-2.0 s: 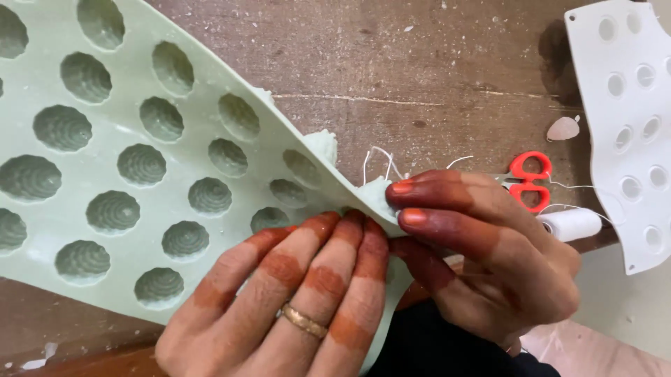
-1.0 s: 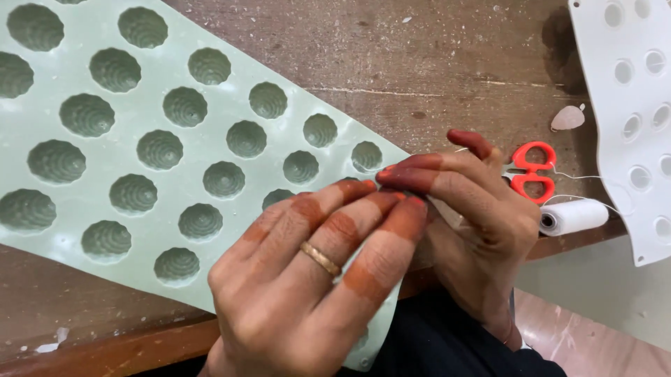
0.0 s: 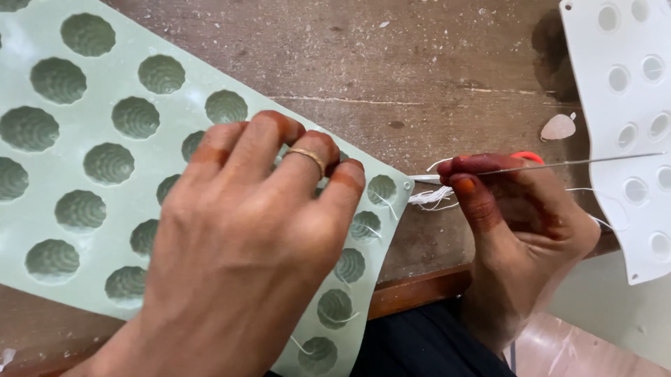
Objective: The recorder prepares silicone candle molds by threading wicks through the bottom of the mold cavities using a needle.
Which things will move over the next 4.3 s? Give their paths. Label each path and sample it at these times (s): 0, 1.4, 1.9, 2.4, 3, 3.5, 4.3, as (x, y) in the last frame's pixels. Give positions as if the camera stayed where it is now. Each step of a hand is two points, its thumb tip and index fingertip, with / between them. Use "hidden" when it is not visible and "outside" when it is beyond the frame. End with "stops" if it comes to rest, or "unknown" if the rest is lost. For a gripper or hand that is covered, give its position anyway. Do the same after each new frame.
green silicone mold: (176, 192) (176, 192) (193, 171) (203, 166) (224, 146) (229, 151) (215, 141)
long metal needle: (561, 163) (494, 156) (505, 117) (541, 57) (521, 68) (531, 69) (486, 93)
right hand: (457, 173)/(471, 158) (440, 170)/(437, 158) (445, 162)/(439, 144) (464, 92)/(452, 78) (456, 96)/(451, 92) (481, 96)/(476, 93) (461, 111)/(470, 115)

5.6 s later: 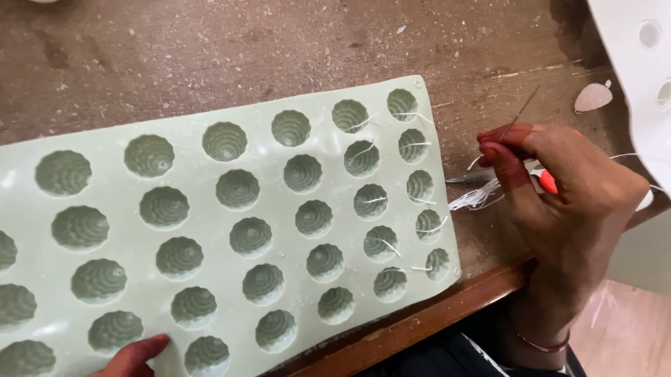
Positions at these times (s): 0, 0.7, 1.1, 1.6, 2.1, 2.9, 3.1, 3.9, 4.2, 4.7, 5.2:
green silicone mold: (251, 237) (276, 276) stops
long metal needle: (519, 115) hidden hidden (390, 298) hidden hidden hidden (353, 334) (349, 327) (343, 313) (361, 307)
bunch of cut white wicks: (475, 196) (475, 196) (475, 196) (497, 220) (467, 277) (470, 232) stops
short white wick: hidden hidden hidden hidden hidden (417, 284) (429, 291) (445, 306) (436, 307) (419, 298) (431, 288)
short white wick: hidden hidden hidden hidden hidden (421, 280) (432, 285) (447, 290) (452, 292) (520, 226) hidden
left hand: (89, 308)/(85, 293) outside outside (398, 308)/(398, 295) (442, 311)/(415, 290) (393, 300)/(376, 287) (412, 304)/(390, 286) (433, 320)/(409, 293) (416, 310)/(389, 288) (399, 302)/(377, 286) (415, 304)/(385, 285)
right hand: (490, 138)/(497, 139) (428, 373)/(446, 346) (477, 232)/(485, 202) (502, 226)/(512, 211) (474, 266)/(496, 250) (495, 243)/(504, 213) (462, 293)/(468, 252) (436, 301)/(445, 285) (472, 273)/(481, 264) (480, 220)/(483, 206) (443, 308)/(464, 263)

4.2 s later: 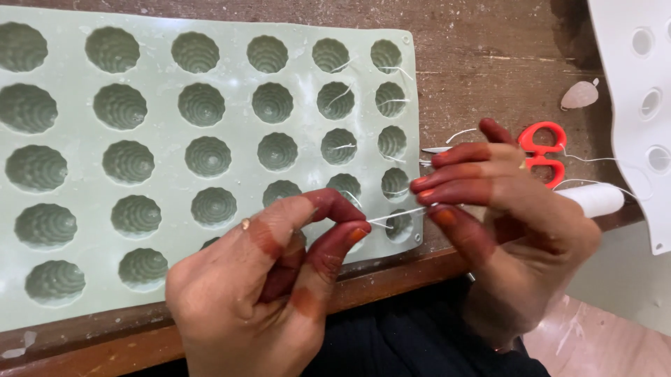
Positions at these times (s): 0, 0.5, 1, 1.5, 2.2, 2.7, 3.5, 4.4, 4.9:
long metal needle: (283, 233) (278, 216) (299, 214) (323, 221) (358, 232) (290, 231) (364, 214) (370, 217) (370, 218)
short white wick: (377, 223) (362, 212) (377, 204) (409, 214) (409, 213) (399, 224) (403, 219) (388, 210) (385, 208)
short white wick: (398, 214) (481, 169) hidden hidden hidden hidden hidden hidden hidden
left hand: (358, 227)/(331, 196) (341, 215)/(319, 193) (358, 221)/(328, 193) (372, 229)/(349, 204) (362, 239)/(335, 218) (289, 221)/(288, 223) (368, 231)/(361, 207) (361, 237)/(358, 219) (362, 232)/(359, 216)
right hand: (423, 201)/(434, 192) (443, 162)/(449, 144) (386, 228)/(415, 179) (399, 210)/(428, 189) (409, 205)/(428, 187) (407, 214)/(420, 199) (413, 215)/(423, 201) (403, 215)/(414, 200) (401, 215)/(409, 203)

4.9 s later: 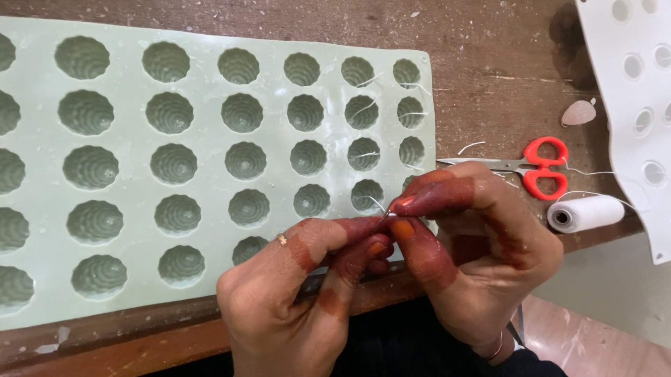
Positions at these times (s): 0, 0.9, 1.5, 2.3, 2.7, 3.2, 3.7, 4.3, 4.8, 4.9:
long metal needle: (380, 224) (381, 223) (369, 219) (387, 230) (385, 238) (390, 223) (385, 230) (390, 230) (407, 231) (406, 234)
short white wick: (392, 215) (392, 211) (400, 228) (405, 242) (403, 243) (401, 244) (405, 243) (418, 235) (429, 228) (426, 230)
left hand: (371, 238)/(370, 222) (374, 239)/(369, 227) (372, 242)/(370, 218) (379, 257)/(370, 234) (378, 256)/(364, 234) (378, 251)/(372, 232) (384, 253)/(375, 235) (386, 247)/(372, 227) (398, 249)/(396, 233) (398, 249)/(394, 233)
right hand: (408, 221)/(415, 210) (407, 219)/(416, 203) (409, 227)/(425, 210) (391, 241)/(426, 217) (389, 250)/(416, 230) (418, 238)/(432, 221) (393, 242)/(424, 218) (402, 241)/(423, 224) (444, 229)/(441, 218) (443, 231)/(440, 216)

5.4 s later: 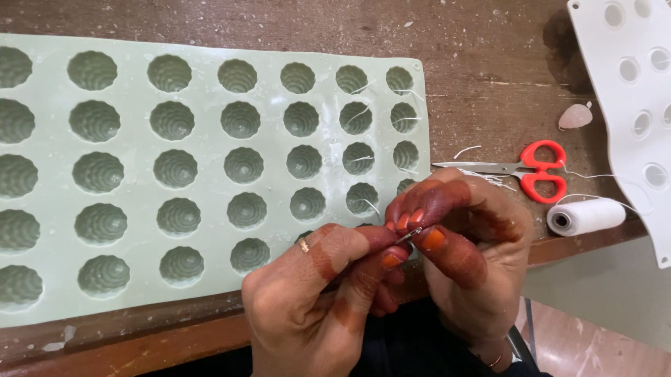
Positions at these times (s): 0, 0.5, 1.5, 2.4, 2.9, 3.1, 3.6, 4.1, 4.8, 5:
long metal needle: (405, 238) (406, 240) (346, 232) (334, 247) (305, 255) (311, 244) (328, 233) (323, 245) (335, 235) (340, 234)
short white wick: (417, 230) (417, 235) (404, 244) hidden hidden (379, 241) (383, 245) (386, 248) (404, 240) (409, 237)
left hand: (392, 253)/(389, 237) (383, 253)/(387, 235) (377, 245)/(372, 230) (366, 246)/(362, 244) (378, 252)/(361, 230) (370, 241)/(357, 230) (369, 236)/(354, 222) (355, 234)/(353, 233) (383, 246)/(363, 225) (381, 242)/(362, 223)
right hand: (427, 235)/(425, 233) (424, 238)/(422, 239) (403, 241)/(413, 237) (379, 252)/(400, 231) (381, 243)/(405, 223) (374, 246)/(404, 219) (384, 242)/(399, 220) (404, 247)/(407, 222) (396, 249)/(418, 220) (393, 242)/(410, 222)

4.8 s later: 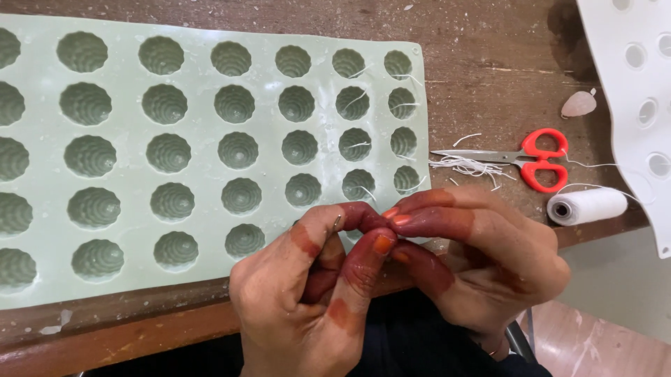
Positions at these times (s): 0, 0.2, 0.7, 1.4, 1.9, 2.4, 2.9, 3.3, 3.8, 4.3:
long metal needle: (335, 224) (340, 222) (362, 224) (395, 224) (397, 228) (397, 229) (398, 229) (398, 229) (397, 227) (400, 218)
short white wick: (409, 229) (414, 227) (428, 221) (410, 218) (409, 221) (408, 222) (409, 221) (407, 222) (395, 219) (386, 213)
left hand: (386, 236)/(365, 213) (384, 232)/(364, 212) (342, 238)/(362, 220) (377, 239)/(379, 227) (380, 244)/(377, 229) (379, 244)/(378, 232) (383, 246)/(379, 228) (384, 248)/(378, 229) (372, 256)/(379, 231) (360, 253)/(371, 220)
right hand: (399, 239)/(423, 209) (396, 232)/(415, 211) (439, 218)/(438, 211) (420, 222)/(427, 217) (418, 226)/(424, 222) (417, 228)/(423, 223) (416, 225)/(423, 223) (415, 226)/(421, 222) (414, 230)/(414, 207) (430, 229)/(426, 207)

